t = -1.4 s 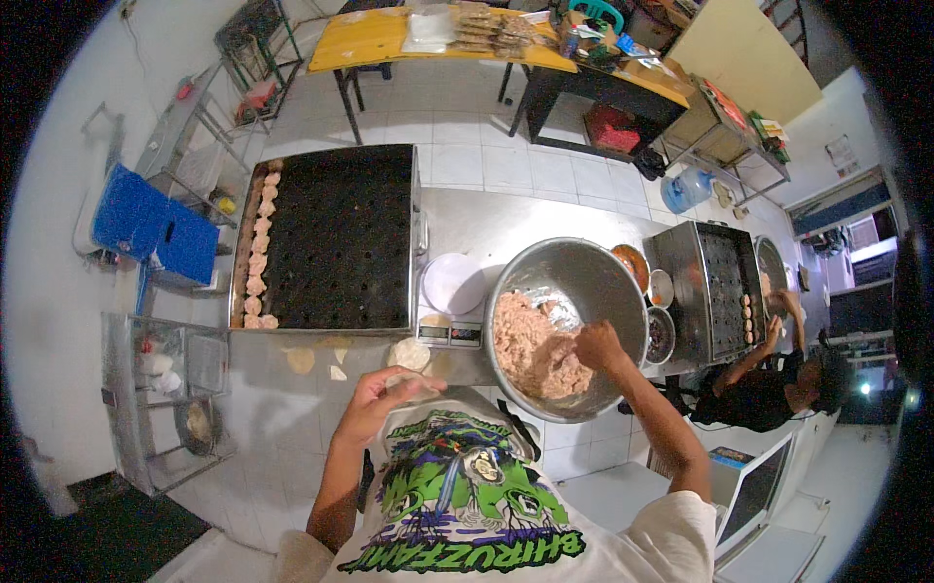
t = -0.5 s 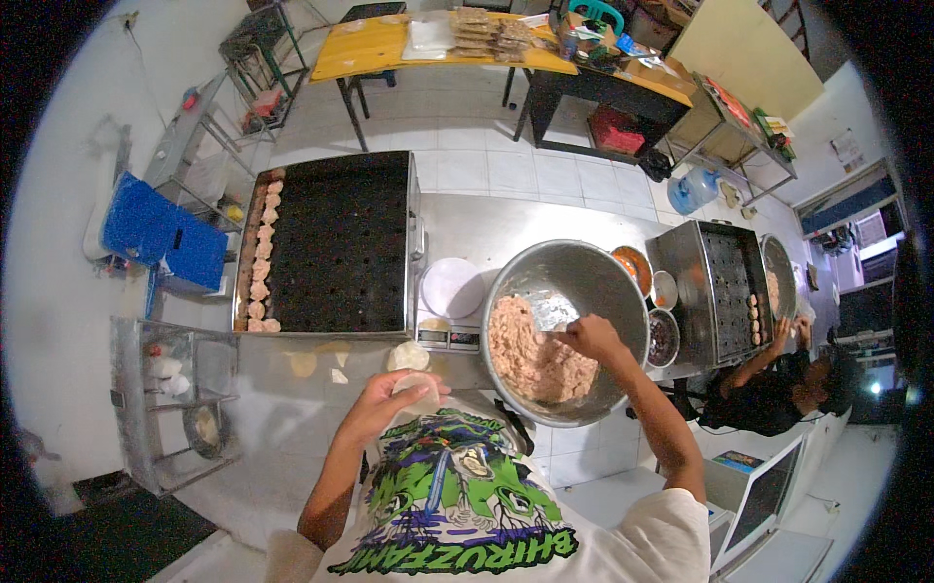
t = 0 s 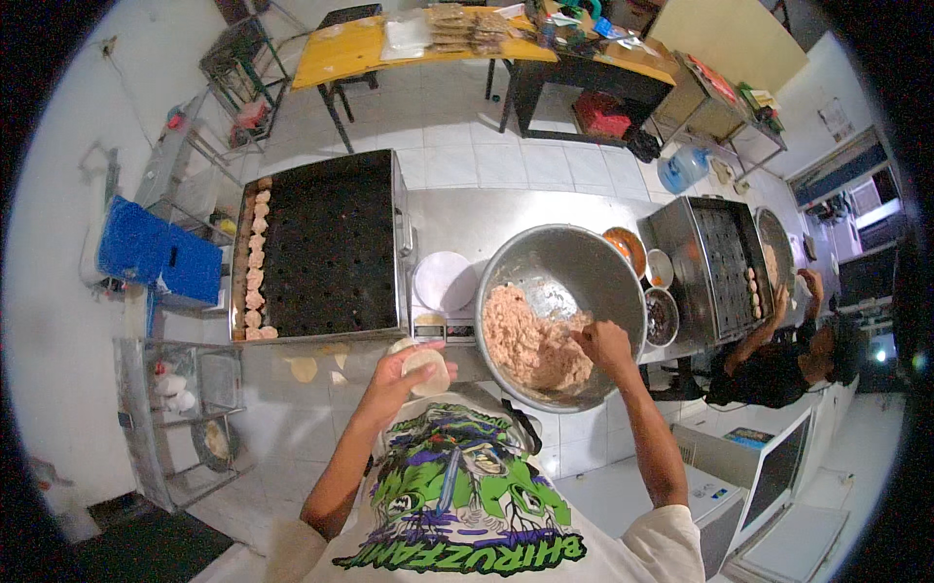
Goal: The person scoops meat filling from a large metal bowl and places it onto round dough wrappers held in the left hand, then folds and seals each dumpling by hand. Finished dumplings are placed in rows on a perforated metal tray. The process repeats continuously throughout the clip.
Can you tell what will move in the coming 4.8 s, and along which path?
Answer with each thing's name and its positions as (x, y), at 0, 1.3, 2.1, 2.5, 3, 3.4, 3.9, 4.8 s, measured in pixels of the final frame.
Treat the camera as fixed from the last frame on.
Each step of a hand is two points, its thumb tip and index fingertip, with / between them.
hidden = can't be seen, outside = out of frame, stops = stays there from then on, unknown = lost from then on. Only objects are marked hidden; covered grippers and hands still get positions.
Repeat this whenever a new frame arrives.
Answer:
metal fork: (575, 334) (535, 339) (540, 372) (531, 359) (555, 379) (568, 372) (549, 371) (597, 348)
dumpling in round dough wrapper: (425, 372) (507, 342) (477, 376) (449, 364) (479, 376) (483, 379) (474, 366) (456, 378)
left hand: (432, 365)/(443, 353) (489, 310)/(527, 312) (515, 415)/(520, 354) (484, 398)/(478, 361) (523, 403)/(509, 371) (534, 411)/(522, 381) (530, 386)/(510, 371) (501, 406)/(474, 378)
right hand: (569, 337)/(588, 343) (543, 351)/(561, 363) (565, 384)/(565, 373) (567, 385)/(570, 367) (593, 404)/(598, 392) (598, 396)/(604, 383) (600, 389)/(609, 382) (608, 344)/(623, 355)

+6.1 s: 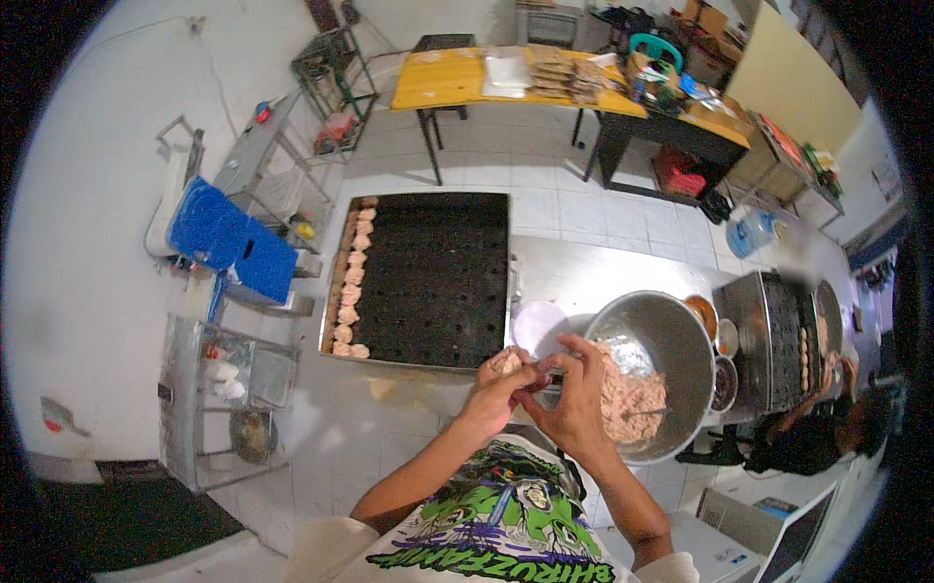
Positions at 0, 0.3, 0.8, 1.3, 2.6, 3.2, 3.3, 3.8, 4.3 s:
metal fork: (651, 411) (651, 411) (651, 411) (651, 411) (616, 360) (614, 375) (613, 378) (611, 393) (634, 395)
dumpling in round dough wrapper: (506, 363) (441, 340) (378, 359) stops
dumpling in round dough wrapper: hidden hidden hidden hidden (540, 417) (552, 401) (553, 402) (552, 407) (599, 386)
left hand: (532, 364)/(532, 351) (375, 332)/(397, 303) (255, 424)/(272, 408) (434, 424)/(431, 421) (545, 406)/(553, 403) (556, 386)/(566, 391) (558, 387)/(568, 390) (558, 393)/(568, 388) (581, 353)/(610, 362)
right hand: (523, 392)/(546, 356) (435, 354)/(433, 329) (402, 362)/(379, 353) (426, 336)/(407, 320) (631, 374)/(634, 376) (601, 388)/(612, 391) (603, 381)/(614, 384) (615, 392)/(624, 399) (639, 400)/(650, 409)

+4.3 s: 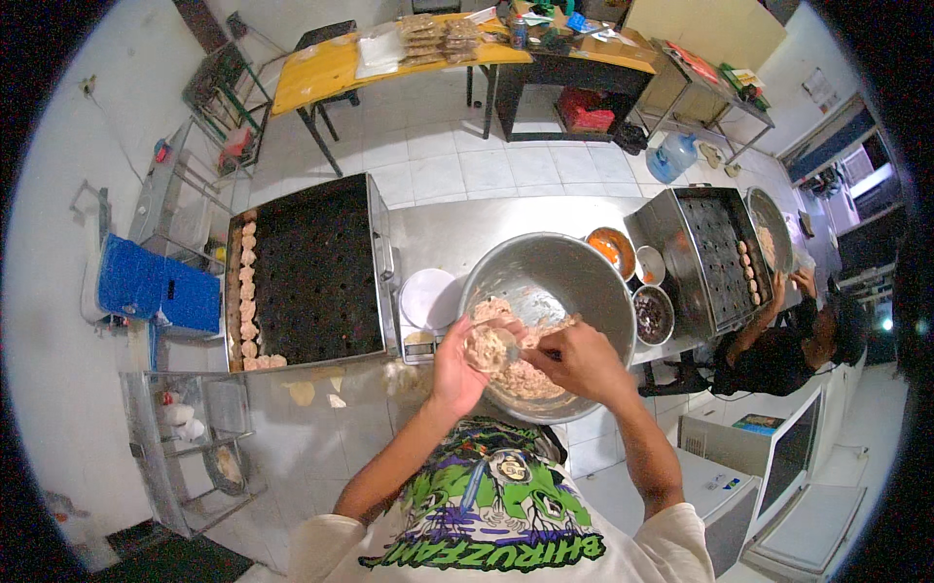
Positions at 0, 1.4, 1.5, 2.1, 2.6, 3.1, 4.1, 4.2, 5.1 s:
metal fork: (522, 353) (490, 381) (487, 389) (507, 344) (508, 350) (507, 376) (561, 335) stops
dumpling in round dough wrapper: (487, 348) (455, 381) (457, 379) (469, 367) (464, 360) (466, 373) (411, 325) (416, 323) hidden
left hand: (457, 318)/(495, 321) (506, 399)/(490, 382) (507, 396)/(489, 379) (511, 379)/(488, 355) (507, 367)/(479, 356) (487, 390)/(472, 374) (357, 302)/(394, 291) (349, 303)/(386, 290) (200, 405)/(214, 397)
right hand: (527, 358)/(549, 363) (556, 400)/(545, 379) (552, 406)/(542, 385) (562, 379)/(560, 362) (543, 374)/(555, 367) (537, 373)/(546, 387) (406, 342)/(414, 304) (409, 335)/(416, 300) (400, 288)/(398, 280)

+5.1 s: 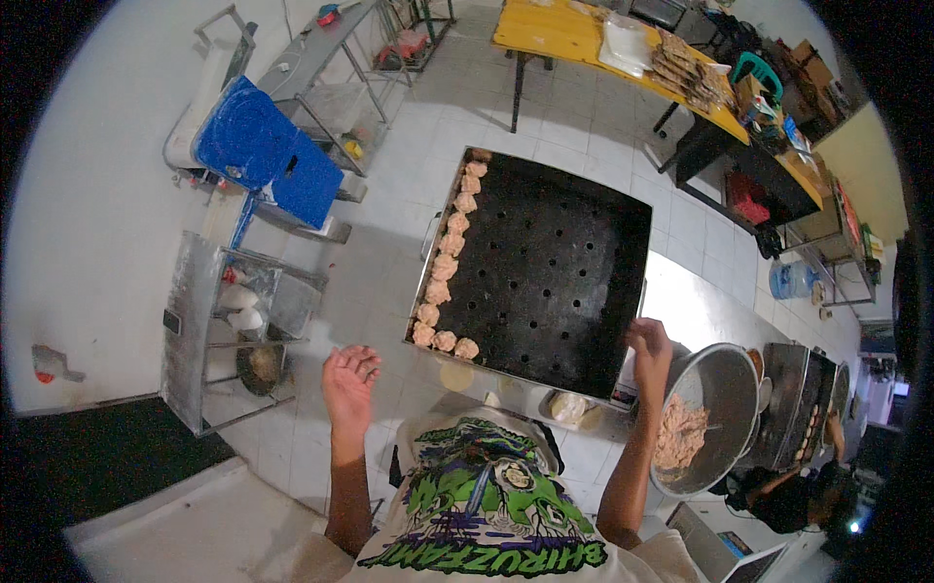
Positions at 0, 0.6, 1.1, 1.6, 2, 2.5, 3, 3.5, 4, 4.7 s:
dumpling in round dough wrapper: hidden hidden (622, 337) (647, 345) (494, 354) stops
left hand: (332, 354)/(357, 351) (356, 340)/(379, 339) (365, 349)/(369, 347) (343, 401)/(348, 398) (385, 419)/(391, 420) (378, 430)/(384, 430) (384, 415)/(388, 413) (386, 416)/(385, 411) (561, 417)/(561, 403) (474, 380)/(468, 373)
right hand: (630, 334)/(631, 325) (655, 304)/(652, 289) (604, 351)/(622, 324) (644, 349)/(644, 330) (514, 361)/(498, 345) (515, 356)/(489, 344) (506, 354)/(486, 338) (516, 356)/(490, 343) (672, 403)/(673, 388) (706, 426)/(706, 413)

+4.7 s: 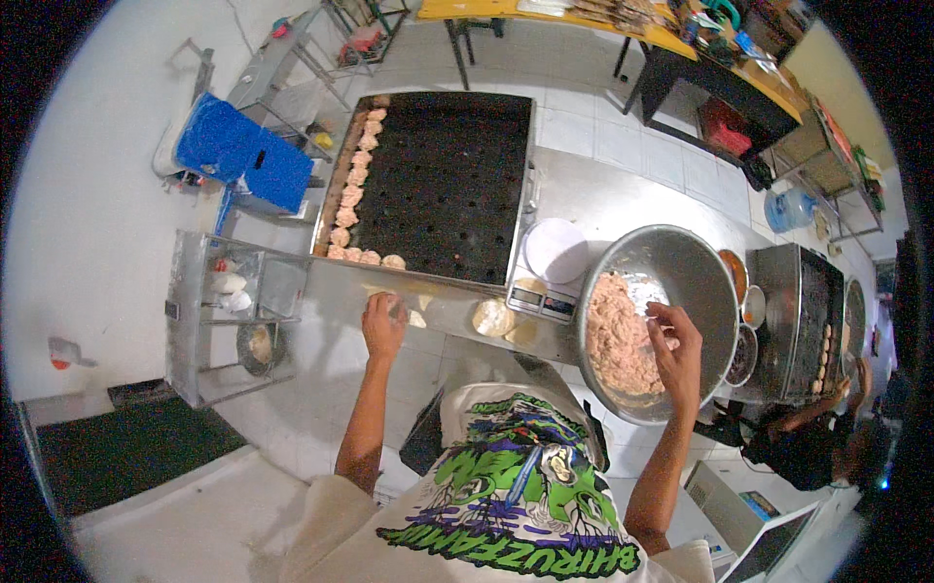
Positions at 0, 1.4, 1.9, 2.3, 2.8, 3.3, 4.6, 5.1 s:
thin stack of round dough wrappers: hidden (548, 343) (587, 344) (583, 347) (580, 355) (565, 326) (530, 329) (508, 334)
left hand: (404, 307)/(397, 300) (546, 342)/(545, 327) (570, 351)/(574, 339) (579, 361)/(574, 359) (570, 367)/(566, 362) (539, 349)/(536, 329) (484, 338)/(487, 325) (490, 338)/(489, 333)
right hand: (653, 322)/(652, 308) (570, 355)/(560, 348) (598, 352)/(595, 349) (587, 357)/(587, 346) (586, 361)/(590, 348) (610, 335)/(611, 323) (553, 339)/(553, 328) (516, 343)/(521, 337)

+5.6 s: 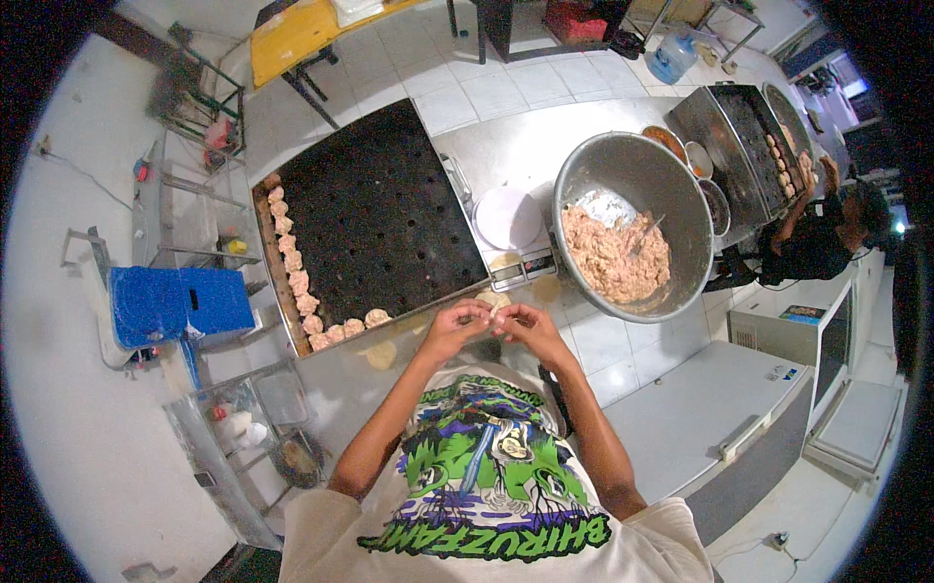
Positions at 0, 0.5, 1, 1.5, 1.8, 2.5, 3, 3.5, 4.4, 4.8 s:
thin stack of round dough wrappers: (492, 316) (499, 304) (501, 318) (482, 320) (474, 343) (502, 355) (490, 346) (417, 337) (454, 367) (456, 369)
left hand: (488, 321)/(490, 320) (496, 316)/(492, 295) (475, 320)/(474, 295) (461, 330)/(448, 307) (475, 377)/(471, 338) (491, 389)/(490, 362) (470, 349)/(473, 340) (382, 340)/(385, 330) (445, 394)/(442, 380) (440, 397)/(442, 383)
right hand: (499, 317)/(496, 319) (508, 302)/(506, 294) (534, 320)/(524, 309) (508, 337)/(501, 338) (486, 357)/(483, 357) (500, 376)/(510, 376) (504, 363)/(511, 360) (473, 355)/(470, 339) (459, 383)/(463, 374) (461, 383)/(463, 373)

